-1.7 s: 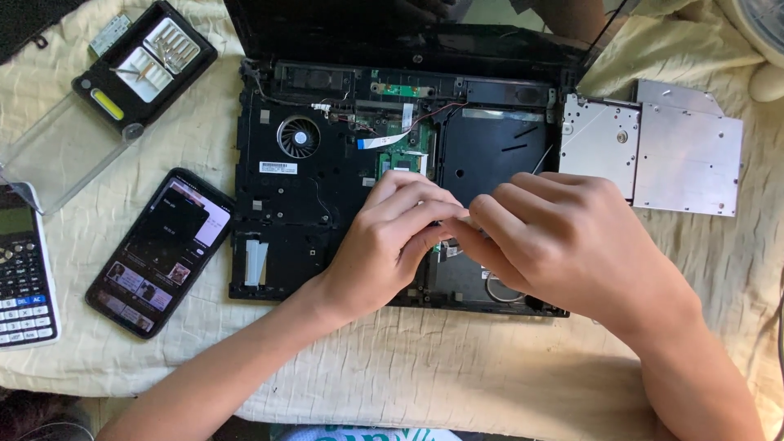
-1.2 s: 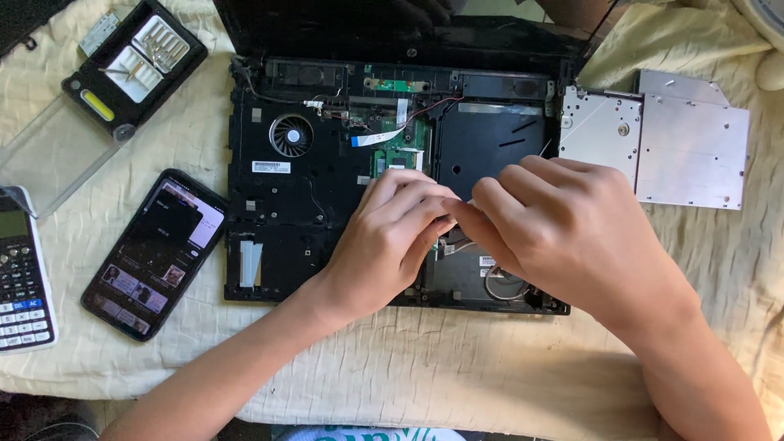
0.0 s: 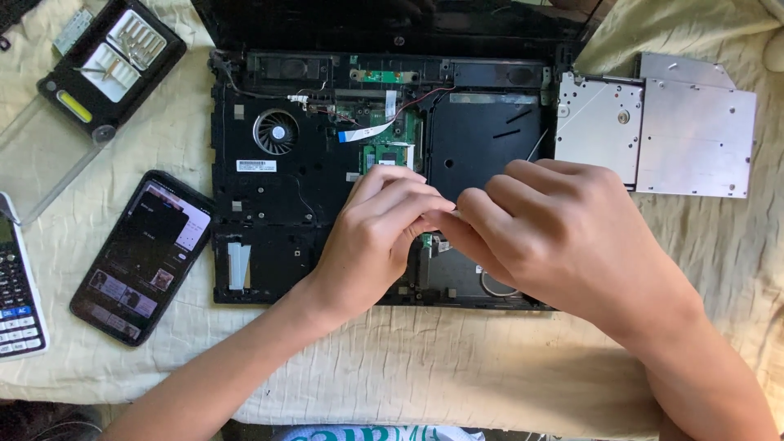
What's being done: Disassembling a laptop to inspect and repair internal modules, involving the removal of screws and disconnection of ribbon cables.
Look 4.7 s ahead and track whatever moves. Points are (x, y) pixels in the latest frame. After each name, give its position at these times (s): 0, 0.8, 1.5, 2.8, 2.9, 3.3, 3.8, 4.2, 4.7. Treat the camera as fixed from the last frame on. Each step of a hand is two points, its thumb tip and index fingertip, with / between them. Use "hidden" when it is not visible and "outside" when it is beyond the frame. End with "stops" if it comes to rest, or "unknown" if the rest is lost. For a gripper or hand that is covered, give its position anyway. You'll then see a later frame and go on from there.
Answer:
left hand: (434, 218)/(447, 207) (432, 221)/(448, 209) (433, 226)/(444, 213) (426, 227)/(443, 214) (428, 220)/(446, 213) (430, 218)/(458, 176) (444, 228)/(447, 195) (445, 222)/(460, 206) (460, 217)/(448, 240)
right hand: (450, 197)/(505, 230) (451, 207)/(475, 220) (445, 203)/(495, 232) (427, 213)/(501, 234) (425, 218)/(488, 210) (486, 214)/(470, 195) (419, 244)/(516, 238) (458, 231)/(477, 216) (424, 233)/(442, 210)

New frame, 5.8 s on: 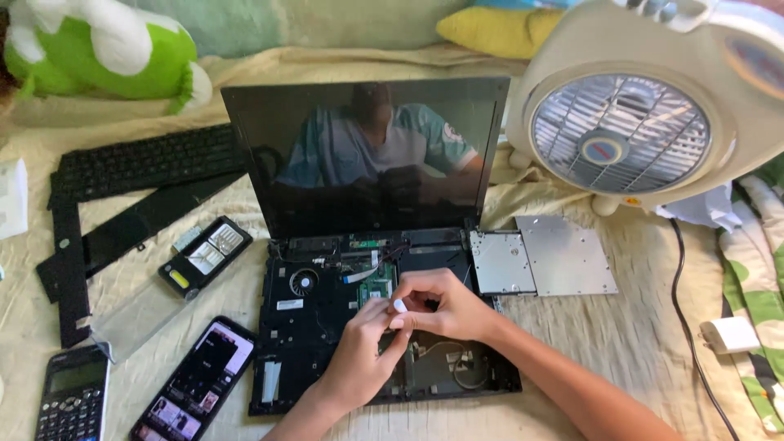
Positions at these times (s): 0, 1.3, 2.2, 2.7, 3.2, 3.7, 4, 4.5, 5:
small white precision screwdriver: (398, 306) (402, 298) (344, 209) (332, 235) (369, 201) (358, 230) (355, 235) hidden hidden
left hand: (407, 334)/(415, 325) (386, 327)/(385, 305) (369, 337)/(355, 291) (368, 330)/(356, 285) (367, 326)/(359, 284) stops
right hand: (393, 323)/(399, 315) (397, 312)/(393, 311) (338, 212)/(344, 212) (329, 241)/(333, 234) (365, 208)/(369, 202) (373, 228)/(367, 225) (370, 230)/(369, 228) (353, 230)/(365, 224) (353, 234)/(356, 226)

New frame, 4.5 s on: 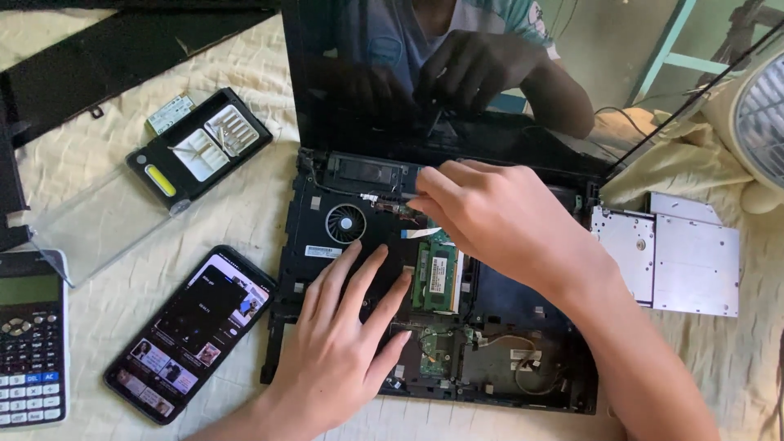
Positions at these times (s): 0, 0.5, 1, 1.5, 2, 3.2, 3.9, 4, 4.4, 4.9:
right hand: (420, 196)/(443, 193) (418, 202)/(426, 191) (434, 207)/(408, 172) (423, 206)/(422, 190) (415, 192)/(439, 195) (414, 202)/(416, 184) (414, 195)/(426, 190) (426, 206)/(430, 205) (425, 201)/(397, 164) (431, 204)/(431, 198)

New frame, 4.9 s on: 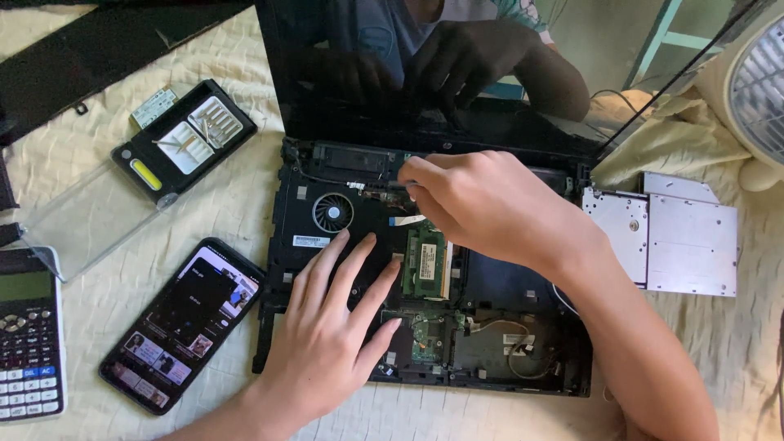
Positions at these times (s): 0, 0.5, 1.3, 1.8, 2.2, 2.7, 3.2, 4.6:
right hand: (423, 189)/(423, 183) (431, 186)/(452, 196) (424, 185)/(423, 176) (425, 189)/(406, 161) (424, 175)/(431, 174) (408, 194)/(437, 185) (427, 187)/(411, 169) (420, 188)/(413, 168)

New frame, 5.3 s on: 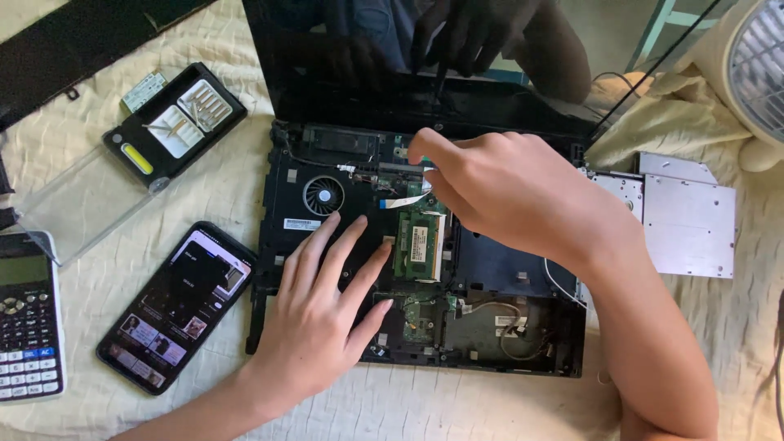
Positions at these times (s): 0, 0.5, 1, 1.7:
right hand: (441, 172)/(430, 152) (422, 179)/(418, 166) (411, 180)/(448, 175) (437, 183)/(430, 163)

